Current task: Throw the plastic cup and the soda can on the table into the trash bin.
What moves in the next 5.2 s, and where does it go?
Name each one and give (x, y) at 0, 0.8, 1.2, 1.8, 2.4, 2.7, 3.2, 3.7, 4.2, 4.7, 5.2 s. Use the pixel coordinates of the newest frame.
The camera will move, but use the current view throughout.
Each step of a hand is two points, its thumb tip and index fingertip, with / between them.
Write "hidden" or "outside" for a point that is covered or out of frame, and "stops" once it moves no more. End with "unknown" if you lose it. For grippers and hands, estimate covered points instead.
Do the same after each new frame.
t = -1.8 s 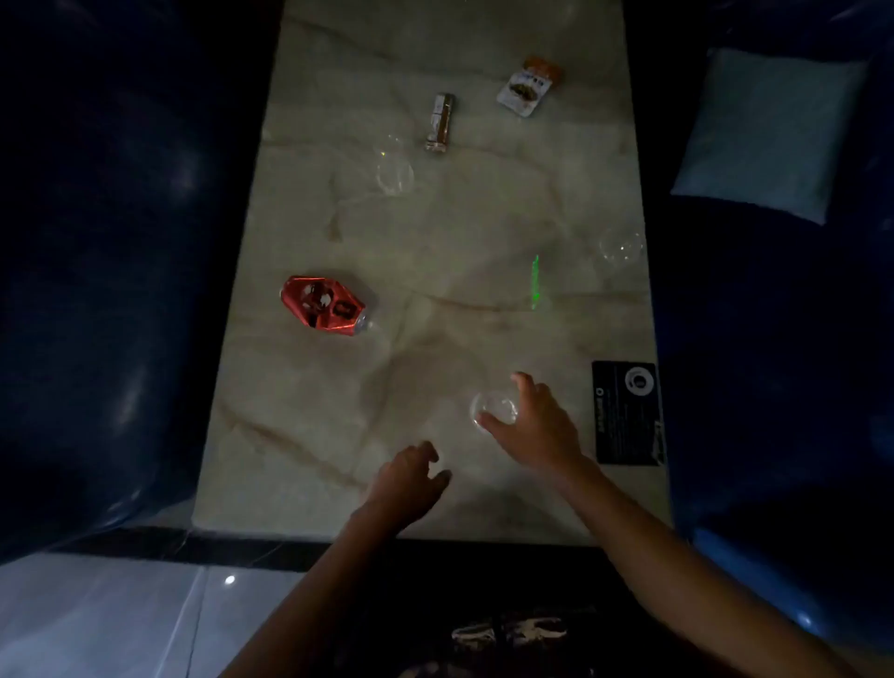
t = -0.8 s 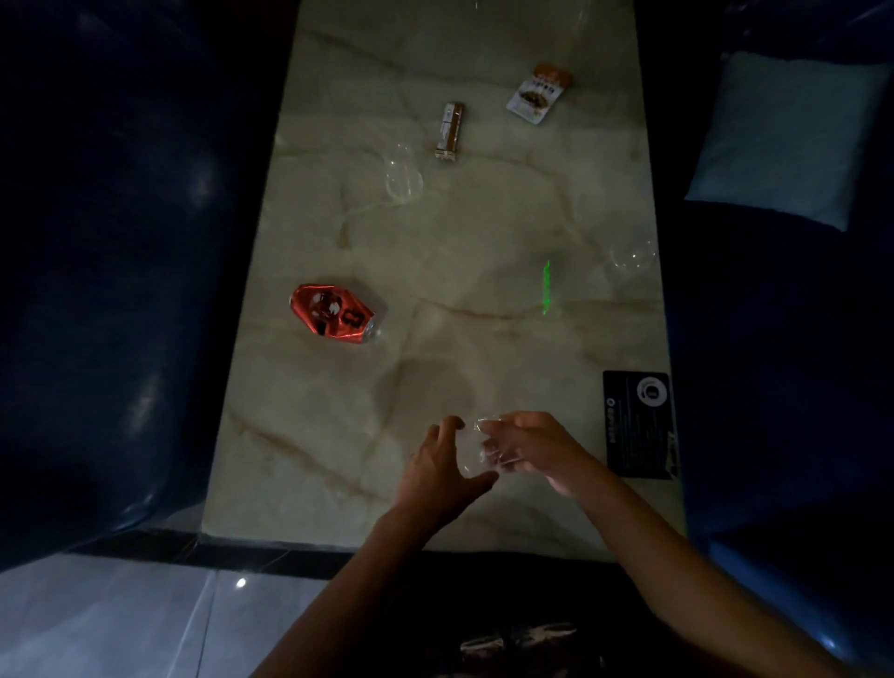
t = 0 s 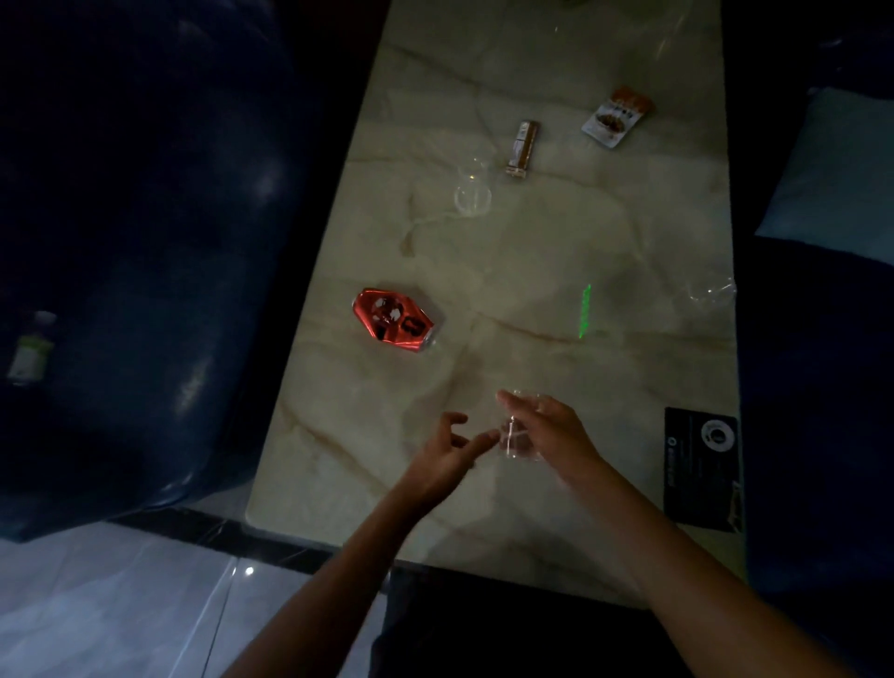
clear plastic cup: (521, 429) (532, 438) (542, 438) (605, 468) (591, 594) outside outside outside outside outside (504, 663)
dented red soda can: (394, 319) (402, 322) (419, 338) (525, 448) (531, 597) (456, 669) outside outside outside outside (485, 617)
left hand: (496, 430)/(469, 419) (384, 351)/(409, 293) (415, 359)/(411, 328) (543, 435)/(535, 433) (550, 571)/(545, 566) (475, 649)/(474, 644) outside outside outside unknown
right hand: (498, 396)/(505, 404) (507, 410)/(528, 415) (512, 411)/(531, 415) (591, 421)/(593, 437) (559, 574)/(567, 563) (487, 640)/(495, 644) outside outside outside outside (489, 658)/(512, 629)

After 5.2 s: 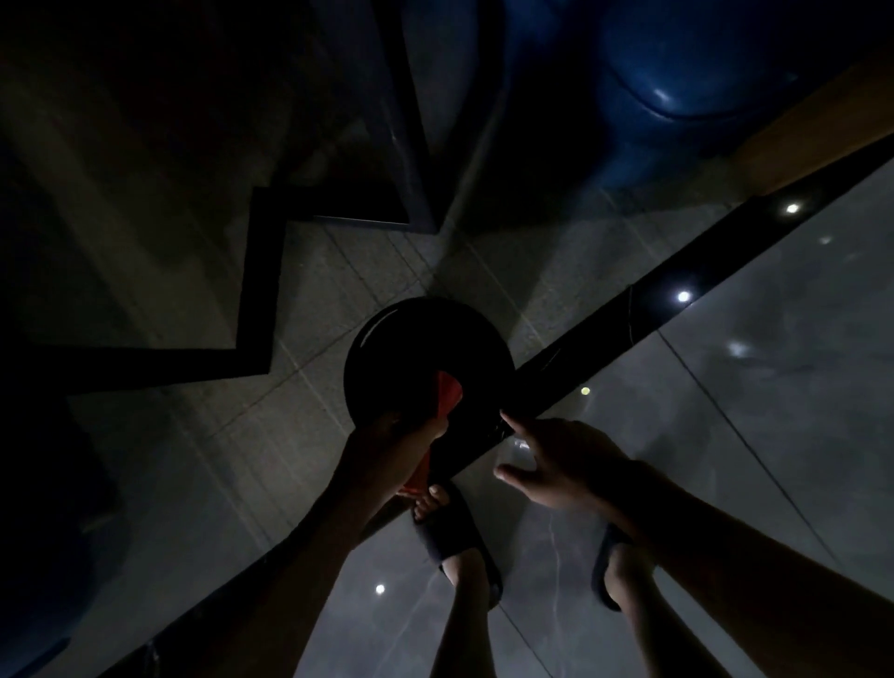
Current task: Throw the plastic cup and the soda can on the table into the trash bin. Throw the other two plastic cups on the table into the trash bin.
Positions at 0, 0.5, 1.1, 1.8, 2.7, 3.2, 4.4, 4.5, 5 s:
clear plastic cup: (522, 450) hidden hidden (541, 424) hidden hidden hidden hidden hidden
dented red soda can: (436, 424) (466, 386) hidden hidden hidden hidden hidden outside hidden
left hand: (444, 424)/(425, 419) (488, 396)/(457, 385) (503, 429)/(449, 367) (481, 495)/(414, 395) (469, 478)/(399, 394) (420, 521)/(352, 472) unknown
right hand: (493, 467)/(502, 400) (520, 474)/(517, 412) (533, 474)/(528, 413) (518, 424)/(526, 392) (515, 464)/(515, 411) (695, 518)/(696, 487) unknown

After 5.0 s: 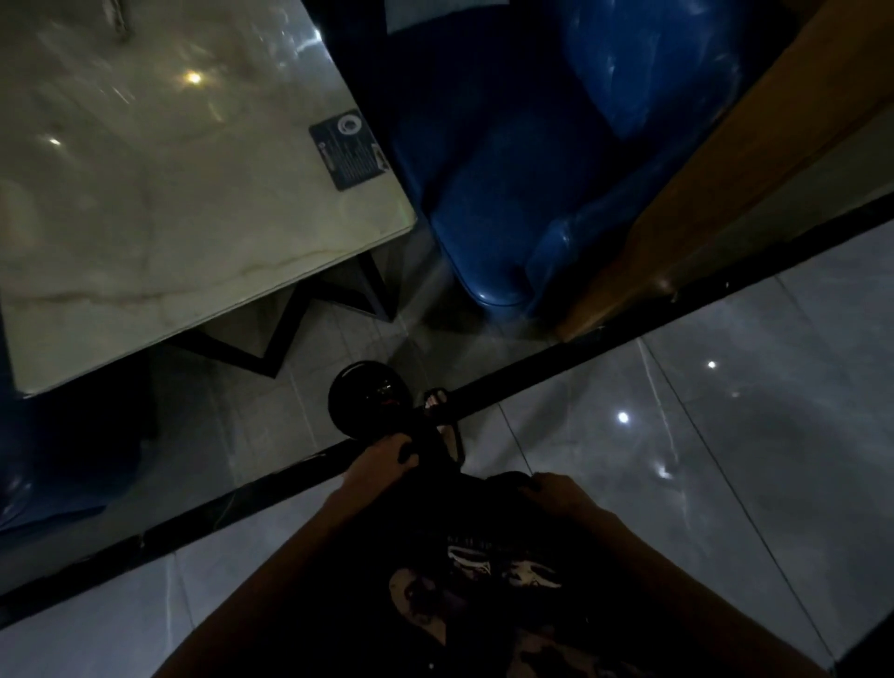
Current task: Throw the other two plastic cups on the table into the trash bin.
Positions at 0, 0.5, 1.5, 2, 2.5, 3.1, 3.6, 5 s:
clear plastic cup: hidden (274, 37) (274, 37) (274, 37) (274, 37) (274, 43) (245, 47) (187, 135)
left hand: (416, 456)/(407, 439) (404, 357)/(398, 365) (367, 271)/(367, 290) (357, 240)/(358, 257) (301, 110)/(285, 124) (278, 43)/(223, 37) (252, 27)/(220, 34) (199, 117)/(181, 141)
right hand: (518, 486)/(518, 488) (517, 362)/(525, 364) (412, 171)/(426, 178) (392, 171)/(408, 176) (309, 30)/(329, 48) (270, 18)/(275, 45) (234, 40)/(240, 59) (64, 50)/(72, 37)

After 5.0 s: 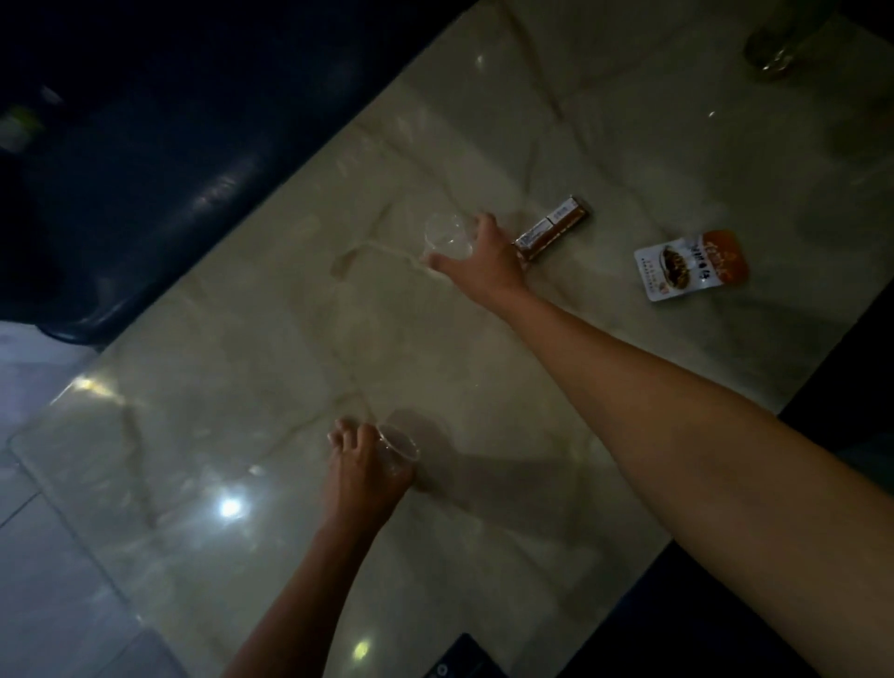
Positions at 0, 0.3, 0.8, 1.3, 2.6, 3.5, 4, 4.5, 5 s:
clear plastic cup: (393, 446) (401, 448) (356, 454) (274, 602) outside (252, 641) hidden hidden hidden
clear plastic cup: (450, 240) (446, 265) (474, 437) (435, 566) outside (301, 617) (299, 611) (278, 617) hidden
left hand: (417, 465)/(378, 447) (426, 462)/(382, 440) (388, 479)/(343, 454) (299, 628)/(258, 605) outside (266, 642)/(259, 636) (280, 631)/(252, 606) (268, 662)/(235, 621) (267, 665)/(235, 620)
right hand: (424, 258)/(472, 221) (427, 267)/(448, 253) (452, 426)/(469, 417) (405, 577)/(429, 539) outside (287, 631)/(297, 607) (286, 624)/(296, 604) (255, 624)/(277, 591) (251, 632)/(277, 586)

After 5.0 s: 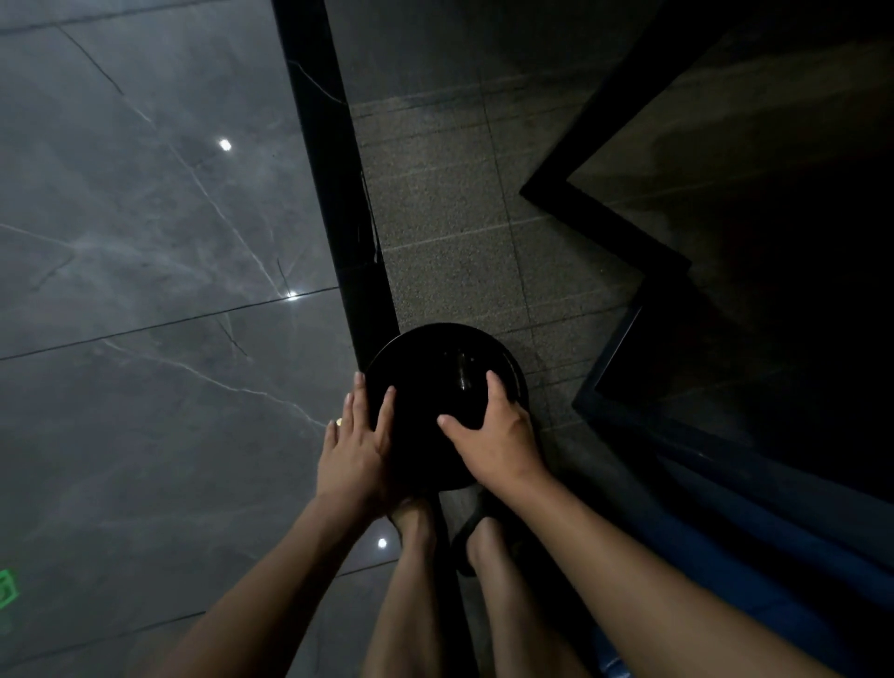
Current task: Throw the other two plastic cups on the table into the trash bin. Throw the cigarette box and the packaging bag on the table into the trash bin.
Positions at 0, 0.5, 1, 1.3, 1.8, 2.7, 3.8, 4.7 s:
left hand: (421, 478)/(388, 382) (420, 526)/(397, 465) outside unknown
right hand: (441, 415)/(492, 369) (537, 504)/(566, 441) outside unknown

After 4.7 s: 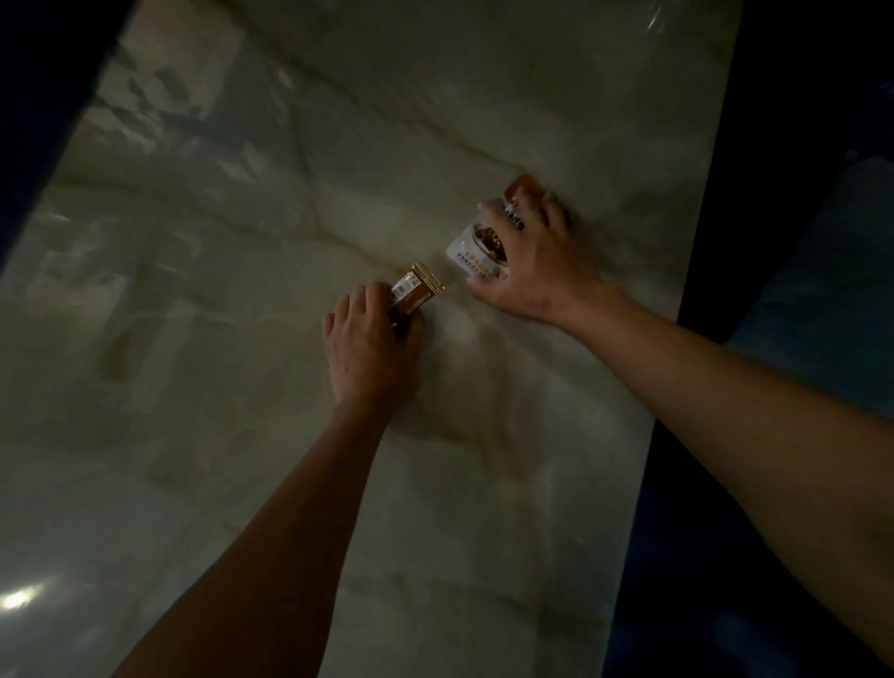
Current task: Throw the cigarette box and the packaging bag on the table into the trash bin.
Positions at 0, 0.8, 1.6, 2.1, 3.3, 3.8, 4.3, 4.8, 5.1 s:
slim brown cigarette box: (409, 294) (346, 491) outside outside outside hidden hidden hidden hidden
white and orange snack bag: (496, 231) (463, 537) outside outside outside outside outside hidden hidden
left hand: (415, 314)/(392, 305) (376, 512)/(359, 522) outside outside outside outside outside outside outside
right hand: (471, 287)/(488, 205) (467, 546)/(458, 536) outside outside outside outside outside outside outside

